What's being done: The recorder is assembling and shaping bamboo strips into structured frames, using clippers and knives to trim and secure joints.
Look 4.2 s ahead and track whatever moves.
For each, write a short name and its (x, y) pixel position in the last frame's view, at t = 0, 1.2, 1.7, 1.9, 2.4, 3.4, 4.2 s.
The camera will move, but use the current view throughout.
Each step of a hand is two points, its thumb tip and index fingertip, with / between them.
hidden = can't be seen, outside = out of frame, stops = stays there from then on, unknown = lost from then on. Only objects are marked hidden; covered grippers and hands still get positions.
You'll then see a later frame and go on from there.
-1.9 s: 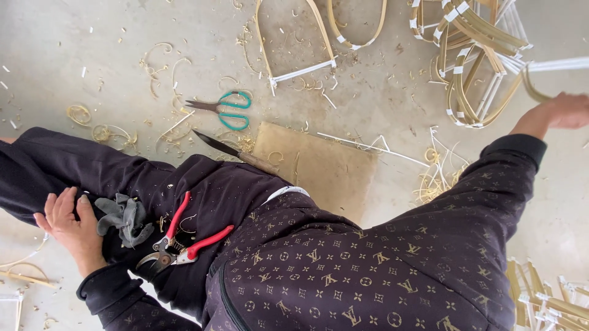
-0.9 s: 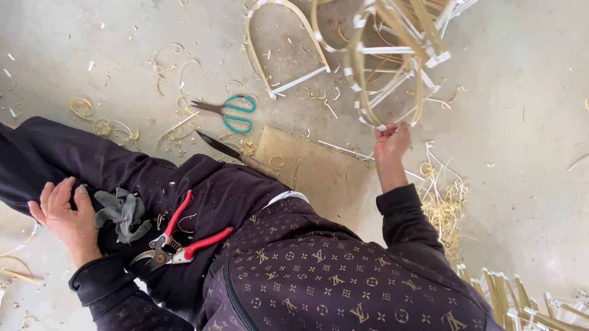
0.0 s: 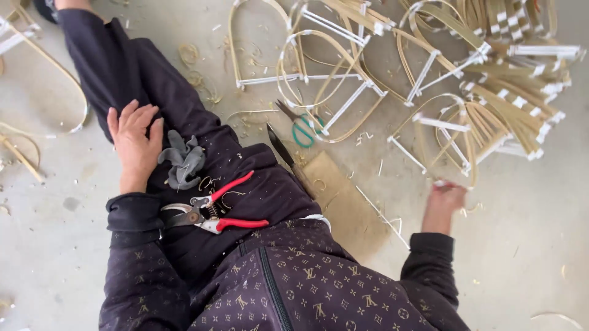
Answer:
large arched bamboo frame with white bindings: hidden (355, 42) (341, 39) (338, 43) (337, 47) (287, 53) (133, 168)
left hand: (157, 116)/(153, 108) (149, 137)/(144, 126) (148, 132)/(145, 121) (148, 131)/(146, 121) (148, 132)/(148, 123) (156, 156)/(168, 136) (141, 184)/(114, 162)
right hand: (462, 180)/(457, 180) (365, 22)/outside outside outside (295, 7)/(302, 8) (297, 150)/(302, 139) (194, 212)/(181, 215)

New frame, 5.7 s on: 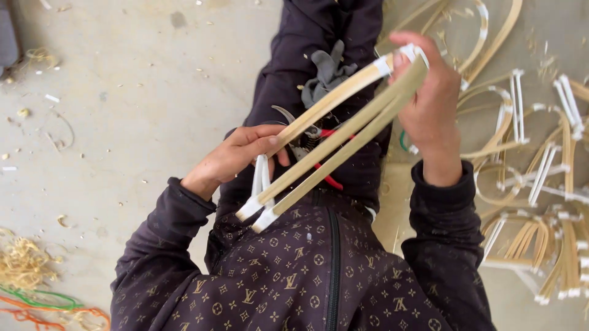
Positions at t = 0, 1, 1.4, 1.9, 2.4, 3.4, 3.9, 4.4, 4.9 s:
large arched bamboo frame with white bindings: (336, 133) (306, 98) (345, 97) (372, 163) (376, 156) (388, 184) (379, 179) (371, 200) (385, 195)
dark-bladed knife with wooden handle: hidden (403, 133) (305, 179) (298, 187) (302, 173) (293, 187) (311, 175) (295, 180) (290, 191)
left hand: (277, 142)/(295, 135) (256, 109)/(275, 94) (269, 120)/(292, 115) (280, 129)/(299, 132) (267, 131)/(285, 135) (276, 135)/(294, 134) (265, 152)/(282, 155) (254, 164)/(273, 166) (271, 153)/(289, 157)
right hand: (397, 54)/(394, 39) (408, 118)/(412, 106) (304, 162)/(291, 137) (293, 180)/(290, 141) (305, 165)/(299, 137) (298, 180)/(295, 142) (319, 163)/(316, 133) (304, 179)/(299, 154) (299, 187)/(295, 154)

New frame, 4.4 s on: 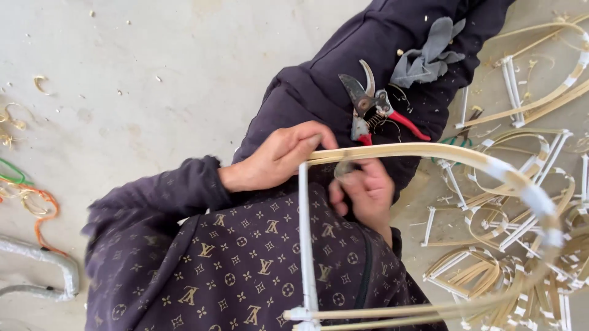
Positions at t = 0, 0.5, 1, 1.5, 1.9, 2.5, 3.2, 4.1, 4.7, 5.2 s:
large arched bamboo frame with white bindings: (423, 234) (442, 237) (446, 237) (393, 220) (433, 233) (400, 223) (418, 219) (367, 234) (360, 237) (356, 234)
dark-bladed knife with wooden handle: (345, 173) (335, 182) (338, 184) (364, 176) (345, 180) (372, 177) (355, 177) (364, 180) (360, 178) (365, 175)
left hand: (318, 138)/(332, 149) (340, 135)/(354, 148) (342, 135)/(356, 148) (296, 143)/(310, 155) (340, 140)/(358, 146) (305, 143)/(324, 149) (317, 137)/(338, 143) (287, 152)/(309, 158) (282, 155)/(306, 159) (275, 152)/(298, 157)
right hand: (348, 175)/(352, 147) (340, 180)/(349, 145) (341, 179)/(353, 142) (368, 167)/(367, 152) (351, 174)/(360, 142) (373, 167)/(377, 142) (362, 170)/(370, 141) (368, 169)/(370, 154) (363, 172)/(355, 163) (372, 165)/(370, 153)

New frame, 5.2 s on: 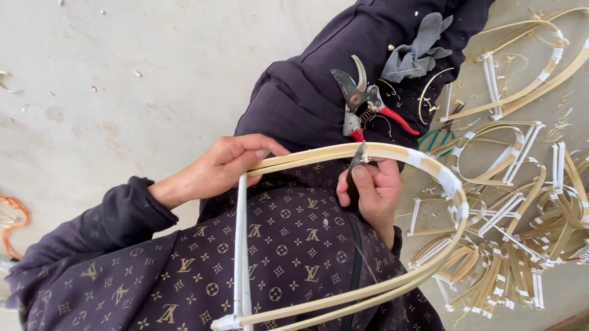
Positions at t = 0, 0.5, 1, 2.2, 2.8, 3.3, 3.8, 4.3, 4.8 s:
large arched bamboo frame with white bindings: (345, 234) (327, 230) (342, 234) (332, 239) (328, 240) (324, 230) (342, 152) (391, 16) (382, 129)
dark-bladed knife with wooden handle: (354, 175) (359, 171) (337, 169) (337, 170) (340, 167) (354, 174) (355, 148) (355, 176) (401, 154)
left hand: (265, 150)/(288, 155) (273, 144)/(297, 135) (303, 158)/(329, 150) (292, 162)/(319, 152) (285, 163)/(312, 153) (288, 157)/(310, 154) (297, 116)/(317, 117) (346, 50)/(348, 36) (312, 81)/(330, 96)
right hand: (361, 165)/(359, 152) (366, 161)/(372, 134) (335, 164)/(343, 138) (338, 167)/(345, 126) (338, 168)/(340, 134) (349, 160)/(350, 135) (348, 150)/(365, 105) (356, 119)/(355, 81) (406, 101)/(409, 79)

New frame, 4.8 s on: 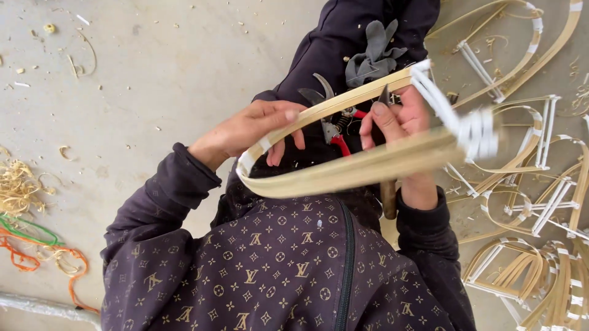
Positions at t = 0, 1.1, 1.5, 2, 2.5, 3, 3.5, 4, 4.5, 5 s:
large arched bamboo frame with white bindings: (364, 133) (392, 142) (396, 114) (378, 186) (326, 157) (423, 195) (412, 198) (421, 191) (401, 191) (405, 196)
dark-bladed knife with wooden handle: (387, 152) (349, 156) (347, 169) (334, 152) (375, 157) (330, 153) (336, 154) (328, 154) (349, 144) (338, 151)
left hand: (288, 108)/(311, 116) (305, 117)/(317, 121) (309, 111)/(323, 113) (297, 138)/(313, 134) (263, 153)/(276, 149) (318, 127)/(336, 121) (307, 139)/(328, 136) (312, 133)/(332, 130) (295, 136)/(314, 132) (302, 136)/(320, 131)
right hand: (375, 103)/(375, 84) (341, 131)/(348, 105) (325, 137)/(336, 105) (324, 145)/(325, 127) (360, 127)/(358, 119) (325, 149)/(336, 109) (331, 145)/(332, 121) (324, 149)/(327, 115) (337, 139)/(337, 112) (331, 145)/(325, 121)

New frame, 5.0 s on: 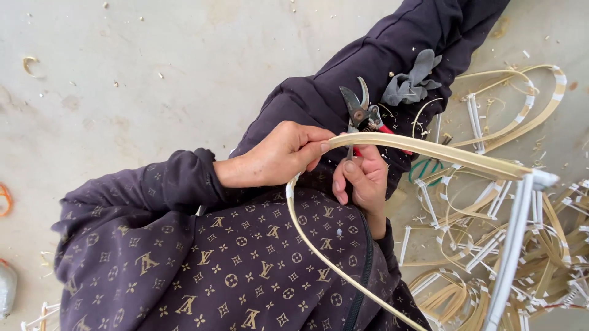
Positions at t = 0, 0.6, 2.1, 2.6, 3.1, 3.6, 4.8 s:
large arched bamboo frame with white bindings: (410, 230) (399, 223) (382, 220) (379, 230) (332, 212) (353, 231) (282, 241)
dark-bladed knife with wooden handle: (350, 167) (353, 165) (358, 170) (336, 175) (370, 187) (342, 175) (342, 191)
left hand: (328, 145)/(344, 145) (312, 150)/(331, 152) (310, 155)/(330, 156) (317, 161)/(337, 164) (276, 161)/(281, 173) (324, 159)/(335, 166) (293, 166)/(300, 182)
right hand: (346, 161)/(345, 134) (349, 158)/(346, 144) (355, 162)/(359, 144) (336, 171)/(341, 160) (374, 159)/(376, 149) (339, 171)/(348, 163) (341, 181)/(344, 168)

